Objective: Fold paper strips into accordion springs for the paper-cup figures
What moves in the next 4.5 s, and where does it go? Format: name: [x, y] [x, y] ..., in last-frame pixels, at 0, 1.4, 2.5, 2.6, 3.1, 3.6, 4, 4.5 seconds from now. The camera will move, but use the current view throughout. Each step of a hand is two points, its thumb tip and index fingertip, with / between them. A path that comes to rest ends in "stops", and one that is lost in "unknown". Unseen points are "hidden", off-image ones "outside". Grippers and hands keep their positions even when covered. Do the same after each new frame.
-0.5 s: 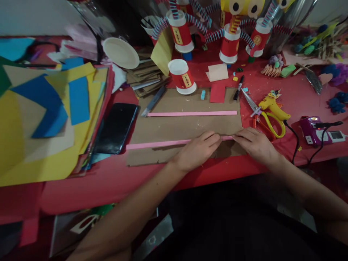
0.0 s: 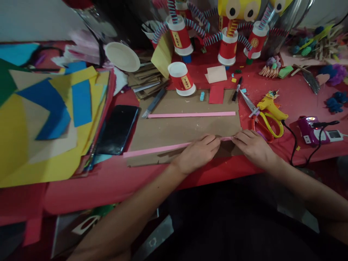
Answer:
folded pink paper strip: [180, 146] [185, 130] [181, 136] [182, 135] [185, 135] stops
yellow hot glue gun: [271, 107] [271, 107] [271, 107] [271, 107] [269, 106] [279, 113] [243, 133] [247, 128]
left hand: [216, 147]/[221, 143] [216, 128]/[220, 126] [211, 129]/[216, 128] [213, 129]/[217, 128] [210, 128]/[222, 125] [212, 125]/[220, 125] stops
right hand: [237, 143]/[230, 140] [238, 129]/[232, 118] [235, 129]/[230, 123] [235, 129]/[230, 123] [271, 119]/[272, 108] [278, 125]/[272, 126] [243, 141]/[243, 148] [245, 136]/[246, 146]

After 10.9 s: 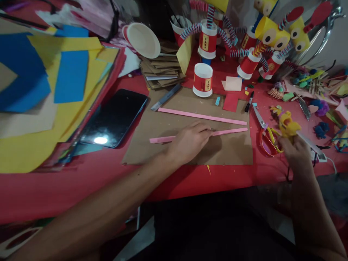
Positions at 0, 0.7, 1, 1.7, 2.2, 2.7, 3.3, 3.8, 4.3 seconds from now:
folded pink paper strip: [200, 135] [199, 135] [198, 136] [198, 136] [197, 135] [197, 135] [197, 136] [197, 136] [207, 136]
yellow hot glue gun: [287, 124] [236, 148] [250, 146] [241, 147] [234, 148] [275, 129] stops
right hand: [275, 136]/[272, 136] [229, 158]/[230, 158] [241, 153]/[243, 154] unknown

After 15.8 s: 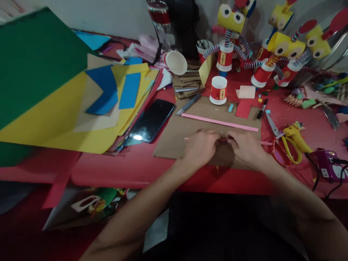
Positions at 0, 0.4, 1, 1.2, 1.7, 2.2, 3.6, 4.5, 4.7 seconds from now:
folded pink paper strip: [228, 141] [229, 137] [227, 137] [228, 137] [228, 138] [222, 130] [249, 124] [237, 110] [243, 111]
left hand: [212, 139]/[218, 143] [219, 133]/[221, 141] [205, 124]/[209, 127] [207, 119]/[210, 113] [224, 123]/[223, 126] [204, 108]/[198, 108] [239, 119]/[234, 114] [198, 94]/[193, 96] [216, 100]/[208, 88]
right hand: [232, 140]/[226, 140] [232, 138]/[227, 141] [233, 140]/[229, 144] [230, 141]/[229, 147] [224, 139]/[226, 145] [229, 137]/[229, 144] [244, 123]/[244, 122] [261, 114]/[261, 118] [262, 114]/[261, 117]

